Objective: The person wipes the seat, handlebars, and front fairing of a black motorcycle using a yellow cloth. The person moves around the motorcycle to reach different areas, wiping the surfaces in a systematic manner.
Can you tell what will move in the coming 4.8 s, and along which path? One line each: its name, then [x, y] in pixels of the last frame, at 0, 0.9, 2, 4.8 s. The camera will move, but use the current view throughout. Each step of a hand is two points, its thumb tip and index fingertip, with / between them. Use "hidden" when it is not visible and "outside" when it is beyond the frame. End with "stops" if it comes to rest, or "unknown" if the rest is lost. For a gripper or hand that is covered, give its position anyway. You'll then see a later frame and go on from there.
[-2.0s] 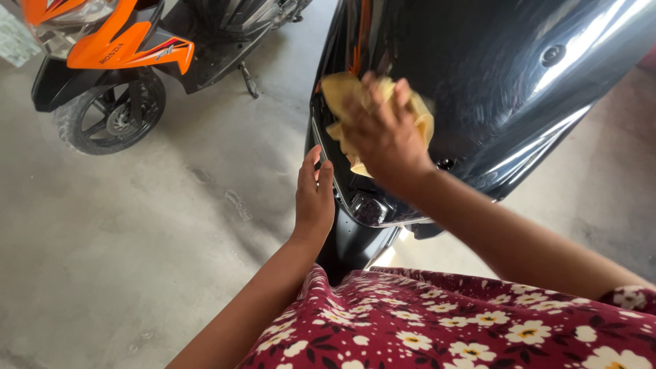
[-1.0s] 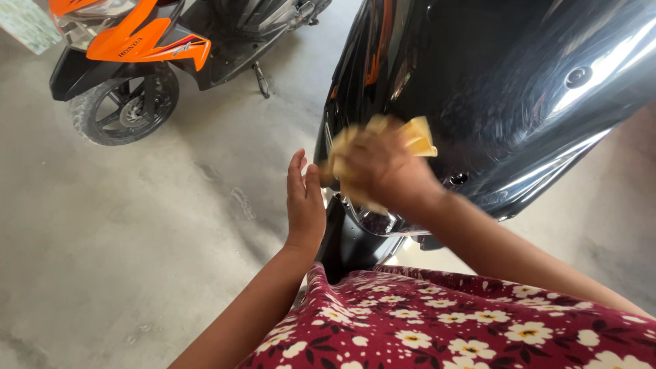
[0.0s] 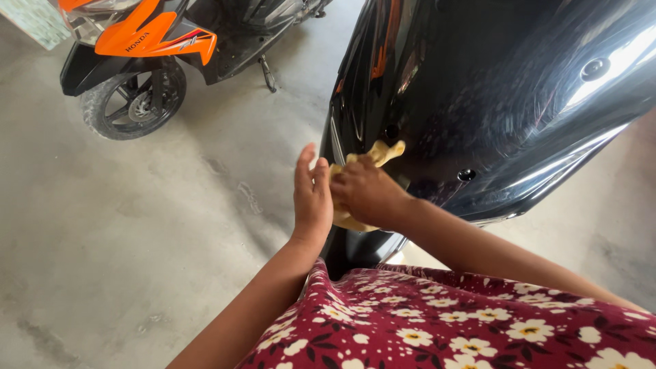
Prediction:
yellow cloth: [361, 182] [357, 75] [464, 42] [443, 107]
left hand: [321, 162]/[309, 146] [312, 171]/[340, 177] [363, 163]/[340, 166] [382, 170]/[349, 141]
right hand: [345, 201]/[329, 181] [328, 121]/[325, 77] [454, 84]/[431, 48] [420, 127]/[403, 96]

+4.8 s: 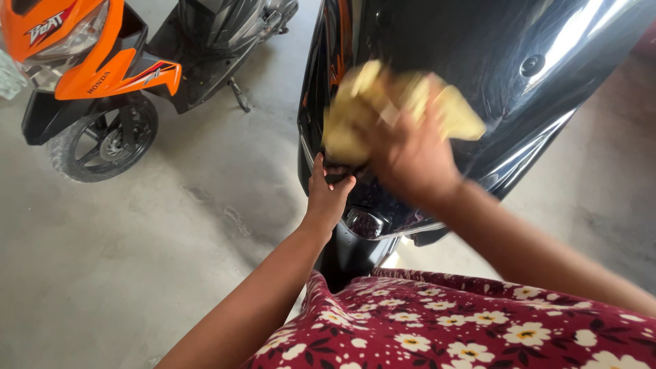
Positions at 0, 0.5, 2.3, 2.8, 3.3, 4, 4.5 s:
yellow cloth: [395, 115] [470, 24] [419, 108] [357, 138] outside [342, 146] [415, 71]
left hand: [353, 180]/[318, 156] [352, 180]/[316, 156] [329, 162]/[332, 171] [324, 167]/[330, 173] [325, 162]/[331, 174] [290, 166]/[298, 159] [336, 90]/[342, 70]
right hand: [377, 137]/[355, 109] [463, 59]/[457, 11] [418, 161]/[413, 97] [331, 155]/[316, 123] outside [313, 179]/[308, 158] [408, 114]/[397, 58]

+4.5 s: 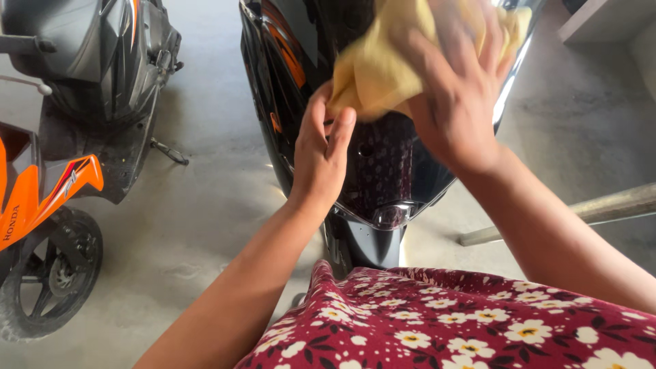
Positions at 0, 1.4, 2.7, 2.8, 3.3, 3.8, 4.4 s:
yellow cloth: [415, 56] [381, 200] [366, 129] [361, 120] [332, 144] [332, 110] [412, 166]
left hand: [347, 110]/[333, 86] [334, 172]/[341, 172] [397, 155]/[399, 99] [382, 131]/[385, 75] [360, 160]/[364, 132] [354, 92]/[351, 49] [403, 164]/[386, 136]
right hand: [419, 100]/[395, 52] [407, 169]/[401, 173] [468, 75]/[466, 83] [470, 76]/[468, 82] [468, 99]/[473, 87] [462, 99]/[457, 93] [426, 135]/[423, 121]

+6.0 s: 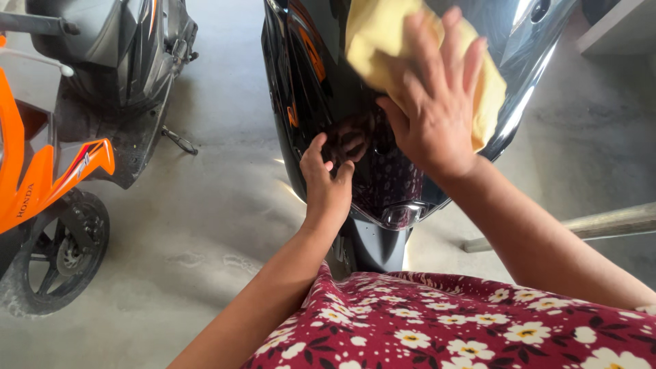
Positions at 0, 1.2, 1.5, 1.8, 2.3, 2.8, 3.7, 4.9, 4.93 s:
yellow cloth: [422, 67] [377, 8] [368, 31] [360, 51] [388, 156] [477, 25] hidden [501, 158] [521, 147]
left hand: [348, 162]/[321, 134] [284, 150]/[319, 141] [280, 151]/[316, 141] [276, 154]/[307, 144] [273, 168]/[293, 159] [318, 157]/[326, 160] [325, 153]/[329, 163] [336, 153]/[331, 164] [336, 153]/[331, 163]
right hand: [384, 99]/[389, 53] [368, 56]/[365, 50] unknown

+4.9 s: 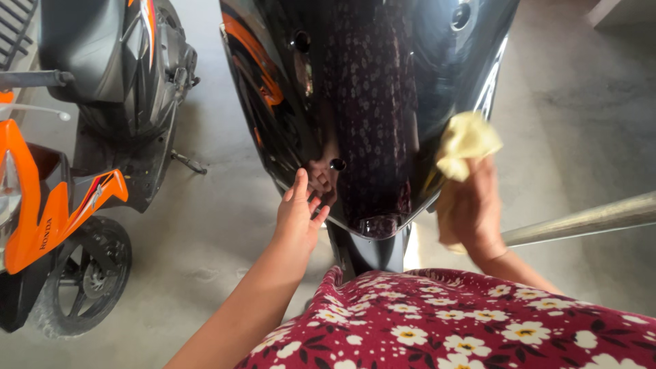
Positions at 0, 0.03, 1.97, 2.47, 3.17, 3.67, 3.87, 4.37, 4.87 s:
yellow cloth: [461, 164] [476, 153] [507, 26] [514, 84] [504, 62] [509, 129] [513, 67] [505, 141] [519, 68]
left hand: [301, 172]/[305, 180] [302, 172]/[305, 180] [302, 174]/[307, 179] [304, 173]/[310, 179] [305, 172]/[310, 180] [304, 175]/[309, 189] [354, 212]/[342, 237] [474, 190]/[486, 180] [488, 178]/[497, 163]
right hand: [476, 159]/[477, 135] [492, 146]/[497, 117] outside [535, 30]/[517, 39] [518, 29]/[509, 17] [531, 116]/[514, 107] [531, 42]/[529, 22] [532, 112]/[512, 108] [491, 93]/[496, 66]

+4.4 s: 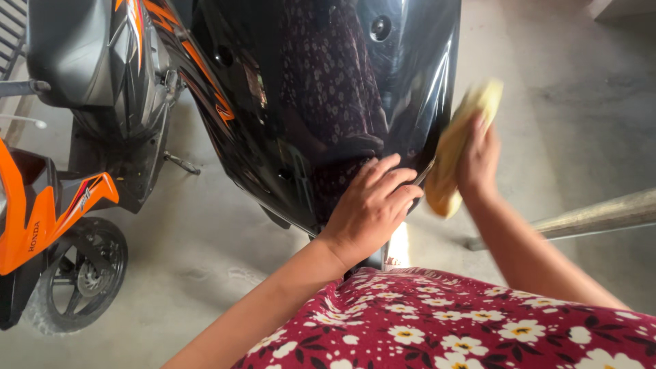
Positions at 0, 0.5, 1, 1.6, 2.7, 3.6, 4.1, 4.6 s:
yellow cloth: [459, 147] [467, 74] [468, 37] [461, 56] [459, 53] [459, 94] [458, 85] [433, 177]
left hand: [408, 202]/[417, 191] [429, 188]/[438, 172] [439, 179]/[448, 168] [429, 177]/[431, 171] [429, 174]/[435, 166] [433, 175]/[434, 170] stops
right hand: [482, 119]/[468, 113] [440, 99]/[446, 71] [470, 5]/outside [457, 31]/outside outside/[451, 7] [453, 97]/[451, 86] [464, 67]/[451, 61] [442, 150]/[424, 156]

